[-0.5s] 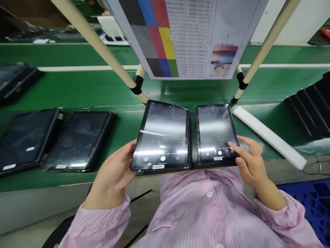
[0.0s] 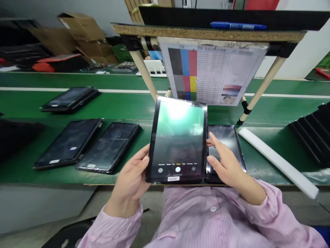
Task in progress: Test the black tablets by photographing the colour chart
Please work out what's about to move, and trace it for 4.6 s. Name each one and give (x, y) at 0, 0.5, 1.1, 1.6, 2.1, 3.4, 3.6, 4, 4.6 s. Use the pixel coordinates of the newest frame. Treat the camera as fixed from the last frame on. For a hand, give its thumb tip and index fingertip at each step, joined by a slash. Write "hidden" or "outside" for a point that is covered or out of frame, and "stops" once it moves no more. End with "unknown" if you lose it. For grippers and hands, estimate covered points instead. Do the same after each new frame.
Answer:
black tablet: (178, 141) (203, 116) (202, 117) (193, 128) (190, 144) (183, 148) stops
black tablet: (226, 150) (226, 150) (226, 150) (226, 150) (226, 150) (225, 149) (227, 151) (209, 119) (208, 113)
left hand: (152, 153)/(157, 142) (185, 162)/(164, 130) (200, 160)/(156, 135) (160, 151)/(159, 136) (163, 158)/(160, 145) (215, 170)/(210, 151) (210, 167)/(203, 147) (203, 164)/(166, 132) (203, 161)/(158, 135)
right hand: (207, 155)/(207, 132) (233, 122)/(214, 123) (230, 122)/(212, 122) (228, 131)/(215, 115) (219, 136)/(219, 108) (237, 142)/(238, 135) (237, 147)/(245, 134) (247, 125)/(217, 120) (239, 124)/(206, 124)

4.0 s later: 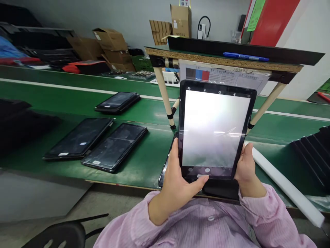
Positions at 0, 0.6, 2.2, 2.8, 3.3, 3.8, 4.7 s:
black tablet: (214, 131) (214, 125) (227, 165) (226, 164) (226, 164) (226, 165) (189, 157)
left hand: (205, 173)/(175, 139) (206, 170)/(168, 140) (215, 172)/(208, 154) (180, 161)/(182, 156) (188, 164)/(191, 161) (205, 174)/(206, 159) (173, 161)/(173, 151)
right hand: (249, 140)/(221, 132) (242, 138)/(211, 135) (246, 153)/(245, 143) (240, 165)/(231, 156) (243, 171)/(235, 165) (249, 164)/(245, 157) (207, 153)/(210, 143)

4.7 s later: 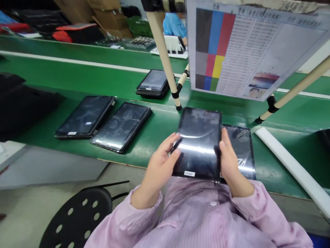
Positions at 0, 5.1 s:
right hand: (220, 141)/(223, 128) outside

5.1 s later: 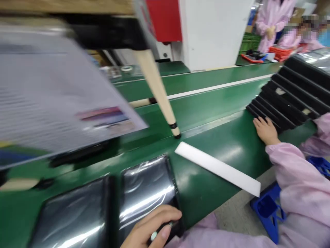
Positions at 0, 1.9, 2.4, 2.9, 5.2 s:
white foam strip: (218, 168) (218, 168) (218, 168) (218, 168) (157, 177)
black tablet: hidden (131, 178) (139, 206) outside (51, 247)
right hand: (258, 126)/(252, 123) (152, 191)/(155, 170) (165, 234)/(164, 195) outside/(72, 228) (183, 172)/(158, 174)

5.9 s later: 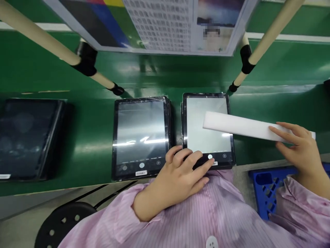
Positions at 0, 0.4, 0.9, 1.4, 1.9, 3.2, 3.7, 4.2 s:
white foam strip: (258, 129) (250, 130) (263, 129) (277, 148) stops
black tablet: (141, 138) (141, 138) (141, 138) (144, 137) (138, 137) (147, 77) (134, 87) (110, 148)
left hand: (204, 174)/(211, 163) (186, 188)/(194, 172) (153, 179)/(159, 169) (142, 172)/(111, 145) (100, 151)/(109, 145) (159, 175)/outside (134, 192)/(18, 145) (60, 187)/(63, 140)
right hand: (275, 137)/(268, 130) (272, 142)/(266, 133) (268, 149)/(277, 136) (236, 168)/(226, 160) (226, 168)/(216, 157) (222, 120)/(186, 89) (205, 142)/(172, 85) unknown

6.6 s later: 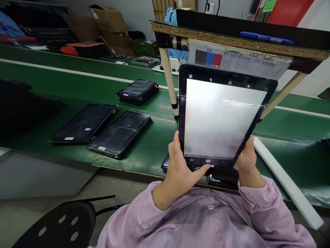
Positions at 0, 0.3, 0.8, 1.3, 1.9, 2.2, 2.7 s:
black tablet: (223, 117) (222, 117) (221, 117) (222, 138) (232, 155) stops
left hand: (207, 161)/(176, 130) (209, 160)/(176, 130) (209, 162)/(178, 131) (187, 146)/(185, 133) (216, 151)/(214, 145) (210, 154)/(207, 146) (181, 148)/(184, 142)

